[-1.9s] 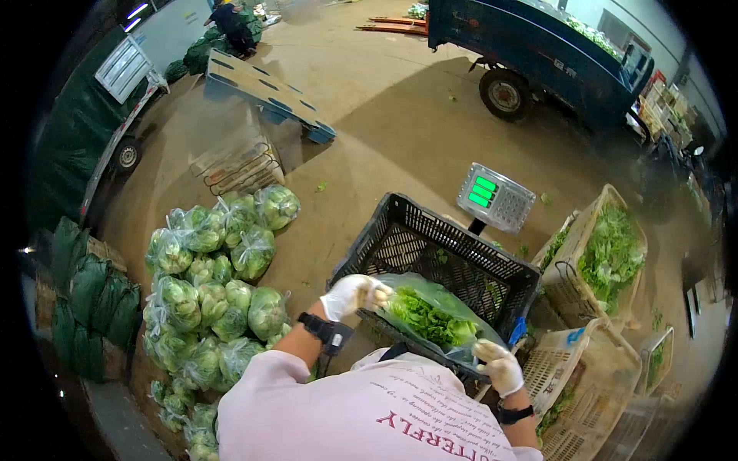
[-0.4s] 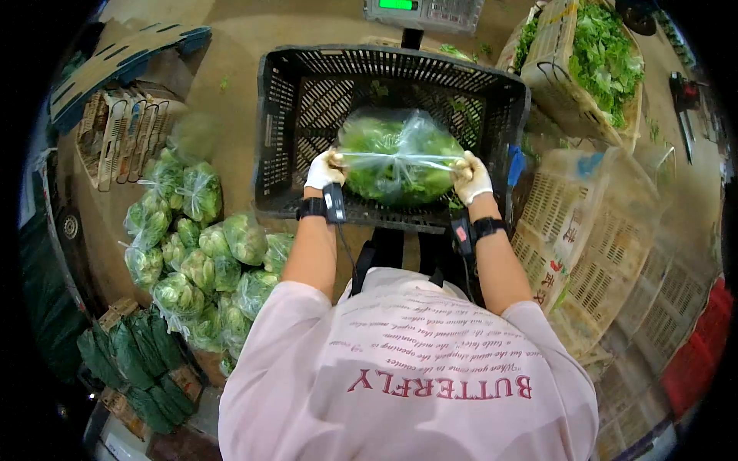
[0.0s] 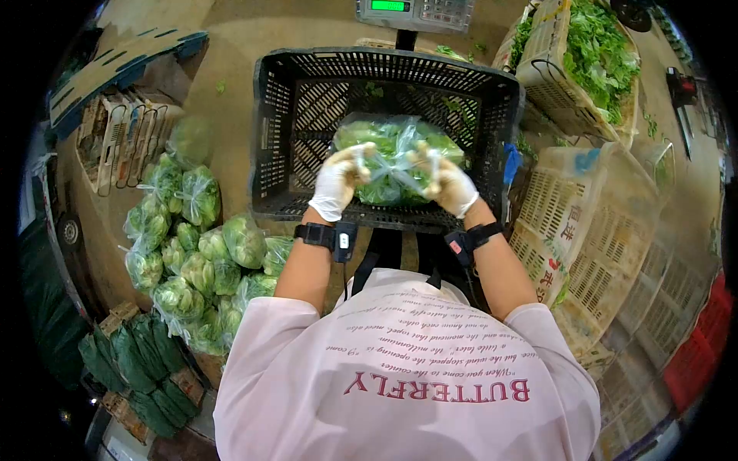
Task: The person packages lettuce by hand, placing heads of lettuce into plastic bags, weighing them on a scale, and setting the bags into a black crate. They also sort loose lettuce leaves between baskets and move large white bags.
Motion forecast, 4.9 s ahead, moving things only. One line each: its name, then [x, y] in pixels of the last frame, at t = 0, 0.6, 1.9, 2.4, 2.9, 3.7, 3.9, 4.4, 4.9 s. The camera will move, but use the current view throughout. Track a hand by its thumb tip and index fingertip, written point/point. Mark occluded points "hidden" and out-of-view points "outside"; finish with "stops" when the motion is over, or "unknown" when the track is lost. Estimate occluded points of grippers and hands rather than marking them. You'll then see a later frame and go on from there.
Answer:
clear plastic bag filled with lettuce: [397, 157] [394, 159] [383, 165] [497, 312] [457, 446] [335, 440] [337, 415] stops
left hand: [356, 153]/[367, 139] [379, 175]/[384, 185] [342, 202]/[329, 176] [398, 247]/[413, 227] [475, 385]/[474, 371] [466, 382]/[459, 373] [460, 375]/[452, 370] [459, 352]/[451, 346] [470, 303]/[458, 290]
right hand: [434, 170]/[421, 150] [442, 150]/[437, 152] [401, 149]/[397, 158] outside outside [359, 449]/[353, 443] [347, 431]/[342, 423] [405, 403]/[401, 396] [465, 368]/[460, 367]

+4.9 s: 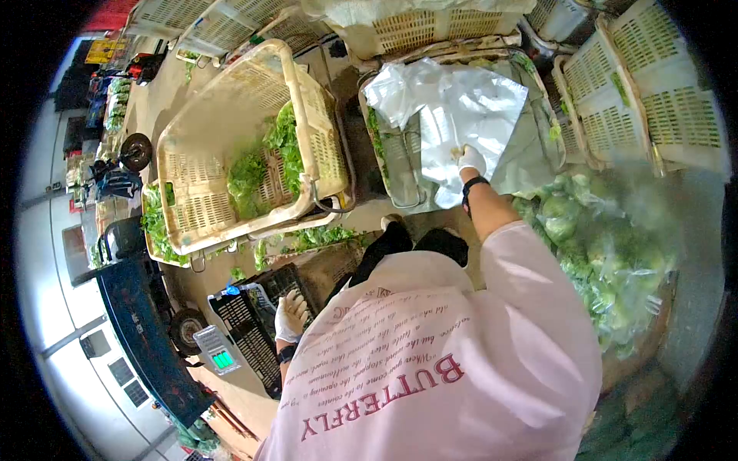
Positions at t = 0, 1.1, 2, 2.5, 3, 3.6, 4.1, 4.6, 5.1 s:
clear plastic bag: [467, 124] [481, 119] [439, 126] [390, 158] [317, 262] [245, 308] [222, 313] [237, 325] [225, 340]
left hand: [281, 295]/[294, 290] [436, 154]/[431, 150] [402, 87]/[406, 96] [332, 140]/[343, 146] [262, 289]/[254, 276] [222, 346]/[230, 337] [233, 359]/[237, 365] [269, 383]/[265, 378] [222, 381]/[230, 379]
right hand: [453, 148]/[460, 152] [536, 78]/[535, 87] [500, 106]/[493, 95] [415, 120]/[422, 116] [294, 256]/[300, 252] [222, 331]/[224, 324] [177, 268]/[181, 268] [187, 284]/[187, 284] [200, 317]/[175, 314]

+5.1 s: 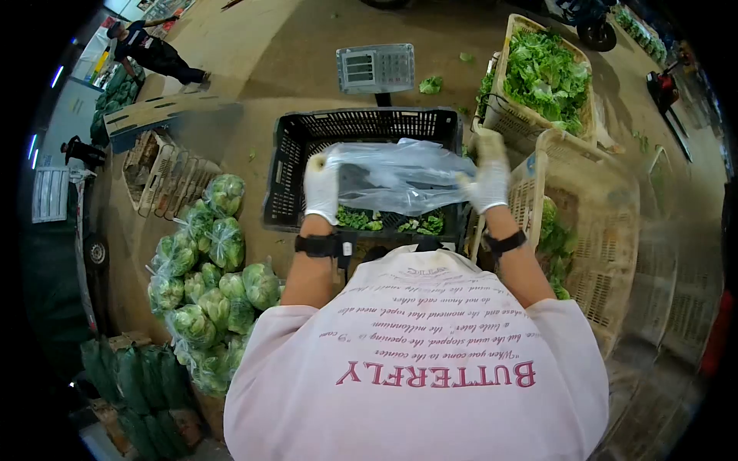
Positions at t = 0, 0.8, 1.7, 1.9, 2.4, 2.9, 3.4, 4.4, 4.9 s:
clear plastic bag: [401, 176] [400, 101] [404, 208] [406, 202] [380, 187] stops
head of green lettuce: [546, 223] [546, 223] [546, 223] [546, 223] [534, 212] [566, 217] [586, 239] [582, 218] [553, 170]
left hand: [336, 147]/[335, 160] [270, 142]/[270, 144] [343, 176]/[352, 190] [347, 190]/[327, 181] [337, 196]/[303, 183] [484, 125]/[486, 96] [604, 213]/[613, 208] [595, 195]/[585, 199] [554, 176]/[547, 126]
right hand: [455, 167]/[482, 127] [468, 123]/[476, 119] [452, 196]/[473, 172] [551, 201]/[554, 192] [542, 218]/[559, 201] [572, 222]/[600, 209] [585, 246]/[615, 227] [609, 217]/[591, 205] [566, 211]/[583, 163]

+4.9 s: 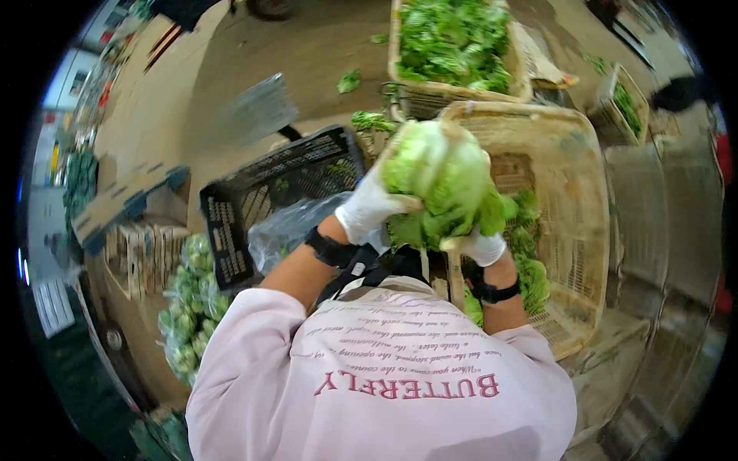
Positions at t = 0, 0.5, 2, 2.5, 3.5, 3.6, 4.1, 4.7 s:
head of green lettuce: [441, 182] [350, 225] [291, 236] [287, 228] stops
left hand: [427, 205]/[417, 131] [251, 252]/[216, 255] [230, 267]/[235, 264] [223, 264]/[218, 258] [483, 197]/[504, 182] [481, 196]/[502, 183] [479, 198]/[496, 188] [479, 199]/[493, 192]
right hand: [453, 246]/[479, 160] [358, 252]/[344, 220] [289, 242]/[280, 227] [308, 251]/[306, 240] [466, 308]/[460, 299] [470, 312]/[464, 303] [475, 315]/[463, 298] [468, 313]/[463, 301]

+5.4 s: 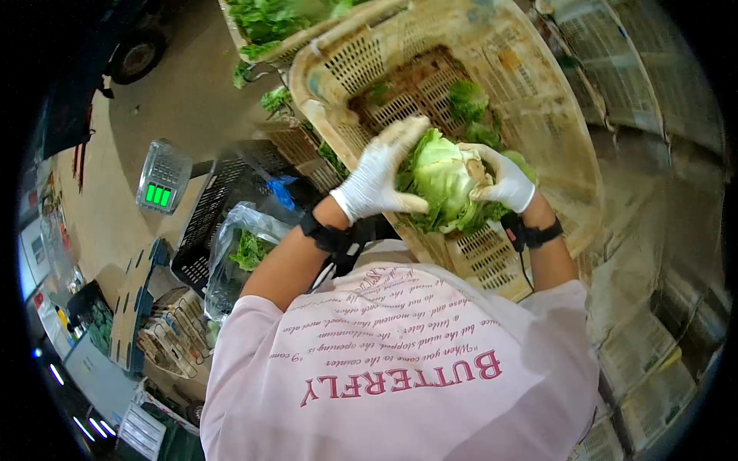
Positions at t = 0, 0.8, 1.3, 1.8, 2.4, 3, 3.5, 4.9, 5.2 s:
clear plastic bag: [244, 256] [244, 256] [244, 256] [244, 256] [244, 256] [253, 259] [249, 261] [254, 241] [260, 239]
head of green lettuce: [444, 181] [295, 170] [381, 210] [327, 188] [233, 266] [264, 262] [270, 225] [261, 229] [261, 229]
head of green lettuce: [518, 169] [518, 169] [518, 169] [518, 169] [518, 169] [518, 169] [518, 169] [518, 169] [496, 177]
left hand: [427, 196]/[424, 117] [280, 173]/[262, 126] [270, 102]/[273, 85] [281, 179]/[327, 162] [208, 333]/[177, 301] [217, 323]/[217, 312] [206, 320]/[205, 304] [203, 306]/[191, 306] [198, 244]/[170, 236]
right hand: [467, 194]/[458, 146] [229, 53]/outside [391, 180]/[350, 131] [364, 88]/[314, 74] [235, 240]/[223, 230] [261, 238]/[257, 248] [278, 209]/[280, 215] [293, 222]/[290, 217] [506, 152]/[508, 151]

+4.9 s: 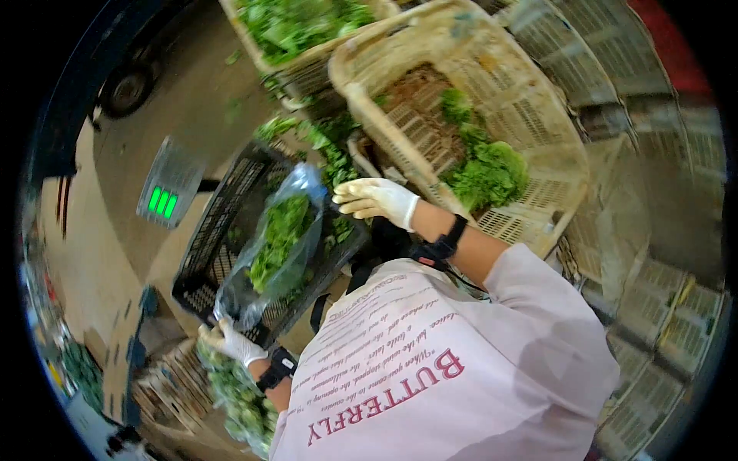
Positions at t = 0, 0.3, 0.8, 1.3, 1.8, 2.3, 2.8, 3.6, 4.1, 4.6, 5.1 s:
clear plastic bag: [274, 248] [280, 246] [280, 246] [280, 246] [280, 246] [280, 246] [280, 246] [267, 251] [267, 256] [274, 274] [284, 267]
head of green lettuce: [498, 171] [502, 157] [494, 165] [503, 155] [506, 145] [441, 106] [341, 221] [243, 277] [259, 308] [269, 283] [267, 310]
left hand: [220, 317]/[204, 318] [239, 207]/[206, 192] [334, 130]/[314, 112] [328, 139]/[320, 123] [321, 158]/[319, 138] [416, 174]/[433, 126] [362, 224]/[308, 147] [245, 308]/[237, 305] [231, 346]/[221, 327] [228, 360]/[213, 333] [226, 353]/[225, 343]
right hand: [355, 179]/[343, 183] [504, 136]/[504, 137] [496, 135]/[505, 144] [508, 147]/[503, 142] [519, 144]/[519, 140] [494, 111]/[467, 119] [416, 206]/[414, 81] [265, 266]/[228, 200] [282, 288]/[244, 300] [291, 284]/[268, 296] [380, 213]/[370, 192]

